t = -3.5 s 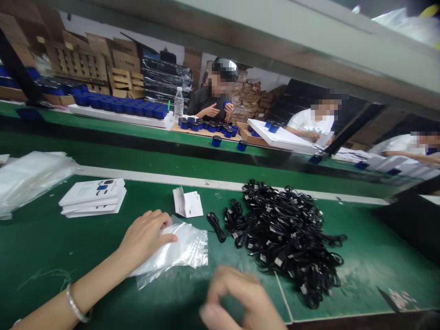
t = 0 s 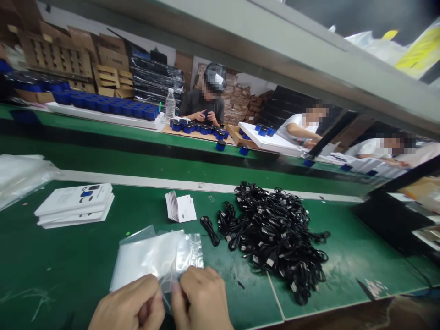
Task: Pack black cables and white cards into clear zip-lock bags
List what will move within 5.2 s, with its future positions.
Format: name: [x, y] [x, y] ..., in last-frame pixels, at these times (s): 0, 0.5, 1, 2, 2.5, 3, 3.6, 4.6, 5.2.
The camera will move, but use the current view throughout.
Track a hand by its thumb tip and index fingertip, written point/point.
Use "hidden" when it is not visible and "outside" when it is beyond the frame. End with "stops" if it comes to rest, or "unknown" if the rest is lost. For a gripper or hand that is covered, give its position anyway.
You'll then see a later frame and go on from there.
clear zip-lock bag: [172, 270] [167, 258] [163, 259] [139, 223] [162, 251] [176, 280] [179, 276] [169, 271] [168, 274]
white printed card: [186, 208] [182, 207] [184, 207] [182, 241] [180, 267] [176, 285] hidden hidden hidden
coiled black cable: [210, 230] [210, 230] [210, 230] [210, 230] [210, 230] [210, 230] [209, 236] [166, 280] [169, 283]
right hand: [183, 280]/[182, 299] [175, 200]/[177, 202] [181, 202]/[179, 203] unknown

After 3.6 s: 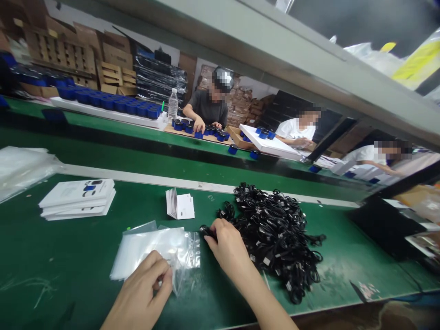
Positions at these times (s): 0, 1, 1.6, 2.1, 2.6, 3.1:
clear zip-lock bag: [177, 270] [169, 265] [168, 268] [166, 267] [164, 275] [162, 290]
coiled black cable: [208, 233] [166, 270] [170, 273] [163, 272] [166, 277] [161, 289]
left hand: [172, 268]/[163, 291] [167, 291]/[175, 291] [169, 294]/[176, 304] [167, 284]/[175, 285] [171, 291]/[179, 299] [171, 299]/[169, 267]
right hand: [211, 238]/[209, 233] [182, 291]/[173, 285] [187, 277]/[177, 272] [187, 282]/[175, 280] [184, 276]/[177, 285] [177, 284]/[168, 296]

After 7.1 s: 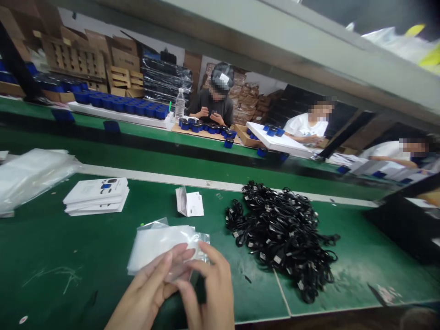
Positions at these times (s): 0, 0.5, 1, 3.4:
clear zip-lock bag: [180, 263] [163, 276] [183, 264] [181, 248]
left hand: [170, 253]/[182, 249] [186, 305]/[188, 298] [192, 274]/[189, 284] [187, 272]/[181, 289]
right hand: [188, 276]/[187, 264] [196, 259]/[196, 277] [184, 273]/[198, 290] [191, 273]/[184, 283]

